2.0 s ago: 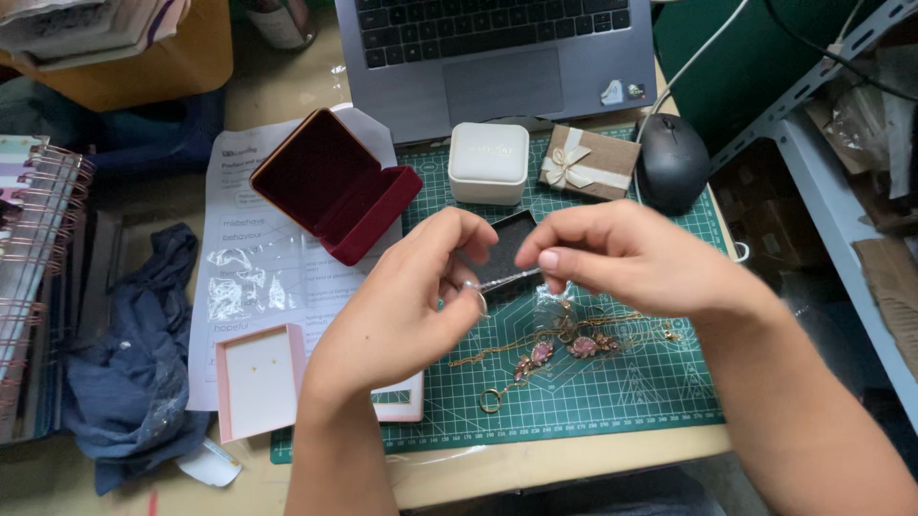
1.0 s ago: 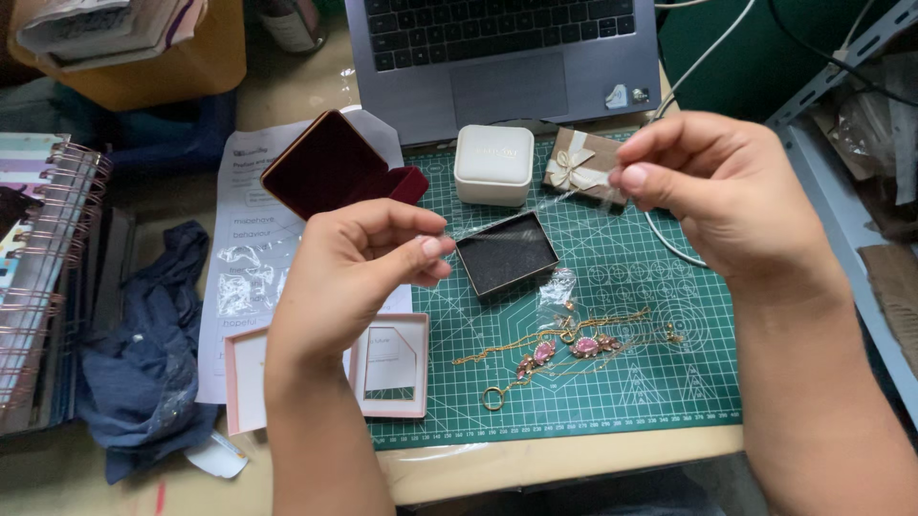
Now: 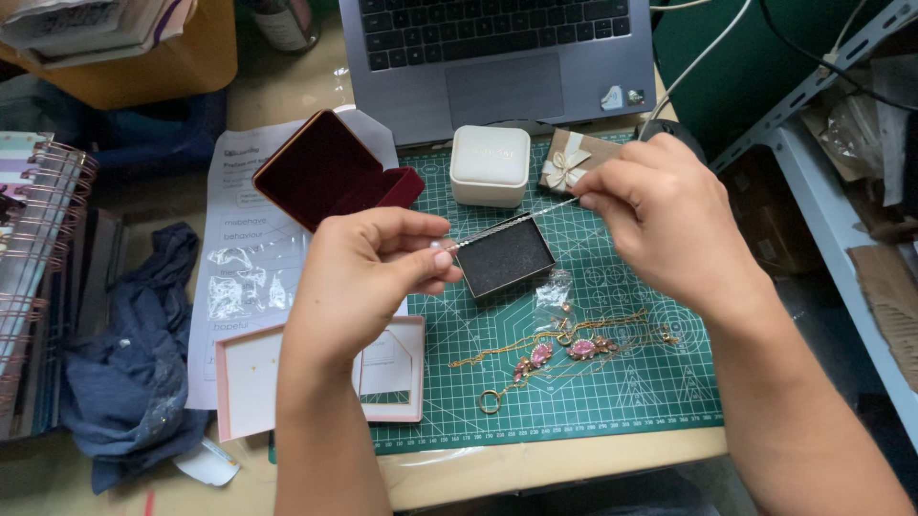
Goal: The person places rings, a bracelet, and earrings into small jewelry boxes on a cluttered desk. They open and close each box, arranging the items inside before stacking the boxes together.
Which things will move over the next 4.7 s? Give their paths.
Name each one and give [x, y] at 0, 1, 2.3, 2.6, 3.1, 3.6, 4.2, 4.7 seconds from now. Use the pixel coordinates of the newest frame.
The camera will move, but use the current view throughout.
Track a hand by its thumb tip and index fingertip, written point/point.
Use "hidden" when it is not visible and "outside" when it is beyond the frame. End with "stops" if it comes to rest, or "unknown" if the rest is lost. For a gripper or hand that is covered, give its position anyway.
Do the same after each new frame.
silver necklace with pearl pendant: [509, 224] [505, 249] [495, 246] [499, 241] [509, 263] [499, 266] [501, 270] [517, 280]
left hand: [444, 250]/[448, 225] [469, 271]/[478, 254] [482, 242]/[481, 230] [461, 248]/[458, 237] [487, 281]/[485, 263] [458, 264]/[464, 232] [467, 273]/[472, 211] [485, 285]/[492, 240]
right hand: [588, 193]/[588, 191] [572, 189]/[551, 185] [524, 255]/[507, 200] [538, 231]/[531, 183] [541, 229]/[533, 209] [540, 249]/[524, 233] [531, 256]/[540, 250] [546, 256]/[535, 248]

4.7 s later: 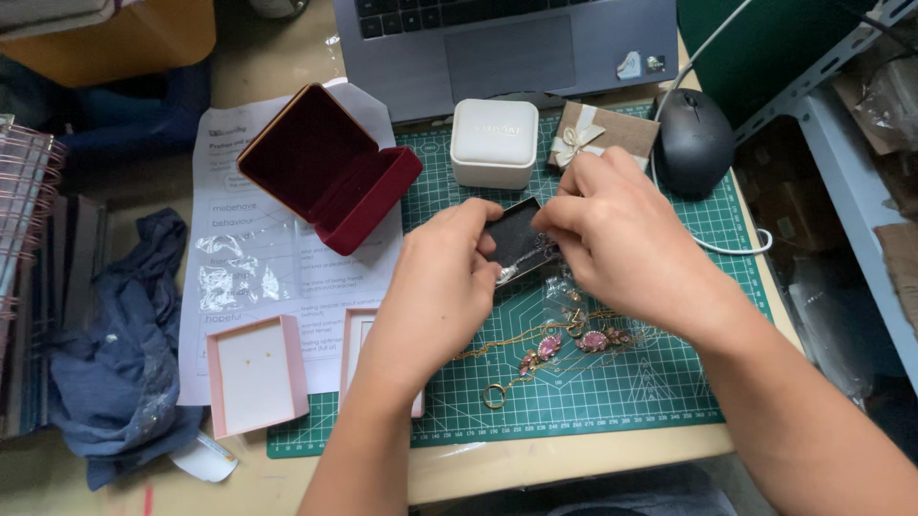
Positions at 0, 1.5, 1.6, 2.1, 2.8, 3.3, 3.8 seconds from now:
gold necklace with ring pendant: [511, 381] [511, 381] [511, 381] [551, 332] [533, 287] [500, 193] [518, 244]
left hand: [488, 265]/[496, 216] [497, 257]/[491, 248] [490, 291]/[472, 291] [511, 399]/[511, 403] [492, 299]/[491, 294] [336, 194]/[354, 190] [463, 244]/[463, 232]
right hand: [554, 233]/[542, 224] [551, 367]/[537, 345] [554, 370]/[536, 351] [567, 323]/[555, 299] [586, 297]/[575, 308] [640, 203]/[619, 221] [588, 200]/[572, 196]

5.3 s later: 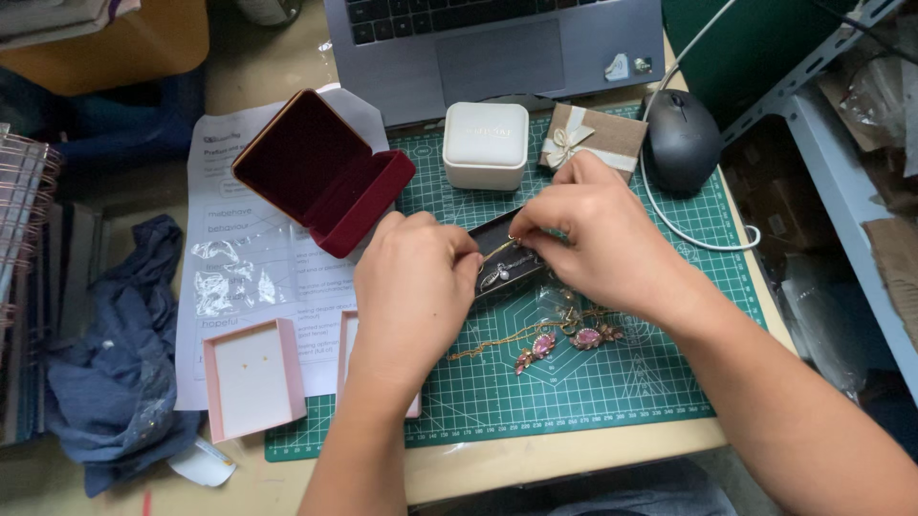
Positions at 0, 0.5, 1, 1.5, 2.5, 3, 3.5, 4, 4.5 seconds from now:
gold chain bracelet: [529, 330] [529, 330] [529, 330] [529, 330] [501, 300] [476, 248] [499, 236] [490, 230] [490, 231]
left hand: [472, 256]/[470, 254] [492, 285]/[483, 272] [485, 313]/[471, 306] [457, 350]/[464, 351] [464, 316]/[455, 318] [383, 252]/[384, 259] [462, 231]/[457, 231] [467, 234]/[466, 212] [461, 244]/[467, 235]
right hand: [526, 246]/[517, 231] [542, 239]/[521, 233] [589, 301]/[577, 287] [626, 281]/[590, 275] [539, 304]/[512, 300] [581, 251]/[560, 244] [549, 202]/[539, 184] [526, 207]/[514, 197] [529, 218]/[521, 209]

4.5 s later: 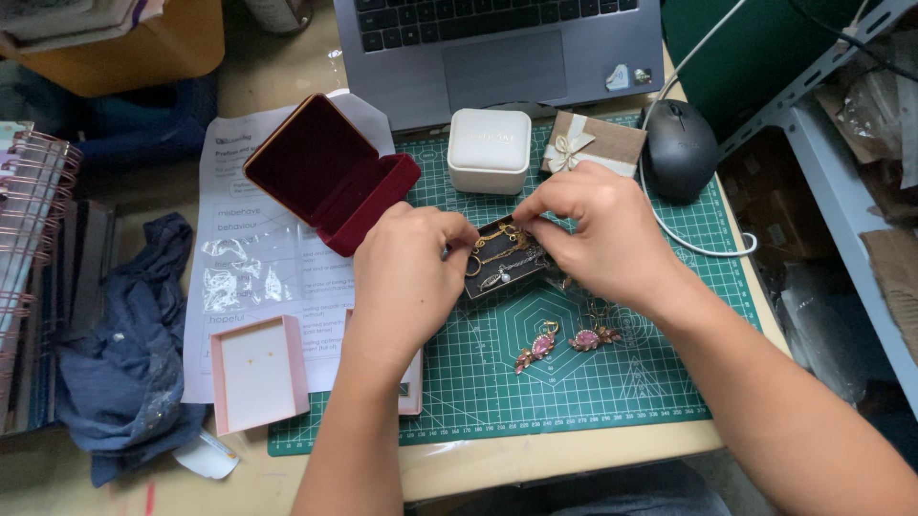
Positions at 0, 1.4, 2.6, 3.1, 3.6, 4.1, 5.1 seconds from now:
small open black-lined jewelry box: [502, 258] [502, 258] [502, 258] [508, 257] [518, 251] stops
tiny clear plastic bag: [572, 256] [572, 256] [572, 256] [572, 256] [573, 253] [577, 212] [577, 212]
left hand: [465, 248]/[471, 239] [456, 268]/[484, 247] [556, 343]/[550, 336] [545, 342]/[549, 334] [524, 278]/[513, 278] [500, 260]/[493, 260] [525, 254]/[525, 250]
right hand: [532, 224]/[524, 214] [555, 253]/[516, 247] [618, 326]/[608, 294] [619, 322]/[623, 297] [596, 263]/[584, 235] [601, 280]/[586, 255] [565, 265]/[569, 254]

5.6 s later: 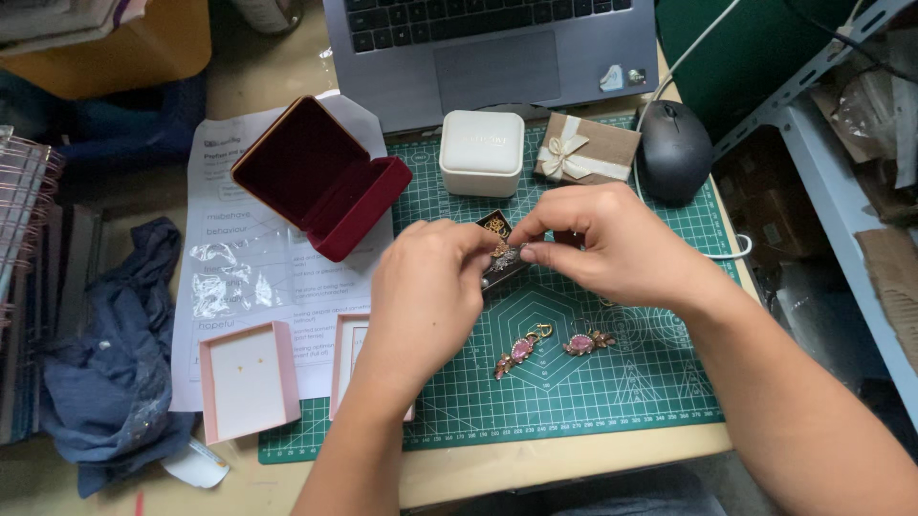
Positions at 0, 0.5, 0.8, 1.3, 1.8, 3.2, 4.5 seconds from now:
left hand: [483, 255]/[491, 246] [485, 263]/[504, 254] [486, 262]/[509, 247] [478, 255]/[500, 232] [478, 260]/[503, 226] [461, 306]/[441, 236] [512, 302]/[491, 252]
right hand: [525, 256]/[515, 241] [535, 239]/[516, 221] [536, 233]/[521, 217] [539, 233]/[523, 217] [543, 231]/[524, 216] [588, 277]/[594, 266] [503, 252]/[504, 245]

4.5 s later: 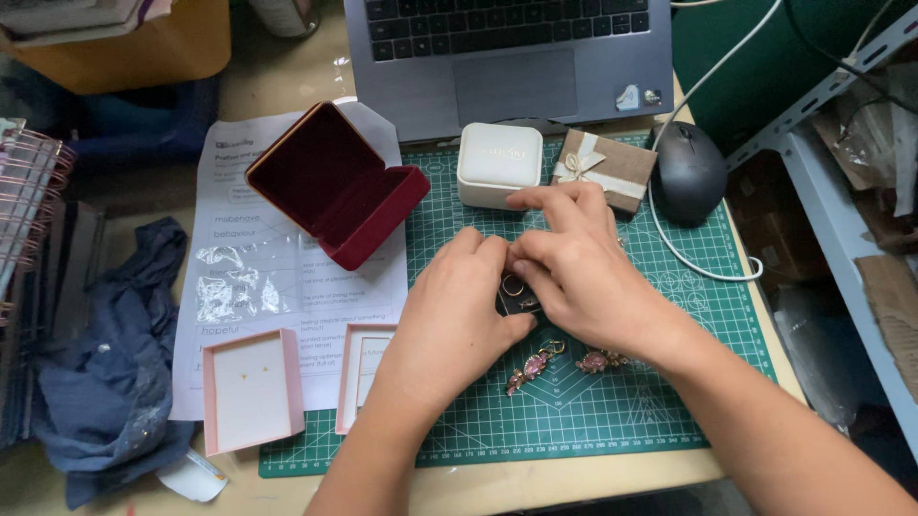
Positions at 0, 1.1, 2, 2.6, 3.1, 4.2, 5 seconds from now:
small gold ring: hidden hidden hidden hidden [548, 264] [524, 272] [524, 272]
left hand: [526, 323]/[507, 272] [503, 325]/[478, 255] [523, 364]/[516, 364] [528, 359]/[509, 335] [490, 254]/[486, 250] [467, 275]/[491, 260] [483, 290]/[478, 280]
right hand: [519, 272]/[521, 265] [629, 331]/[632, 311] [592, 355]/[590, 341] [602, 374]/[604, 347] [555, 259]/[550, 245] [550, 266]/[540, 259] [558, 356]/[568, 348]

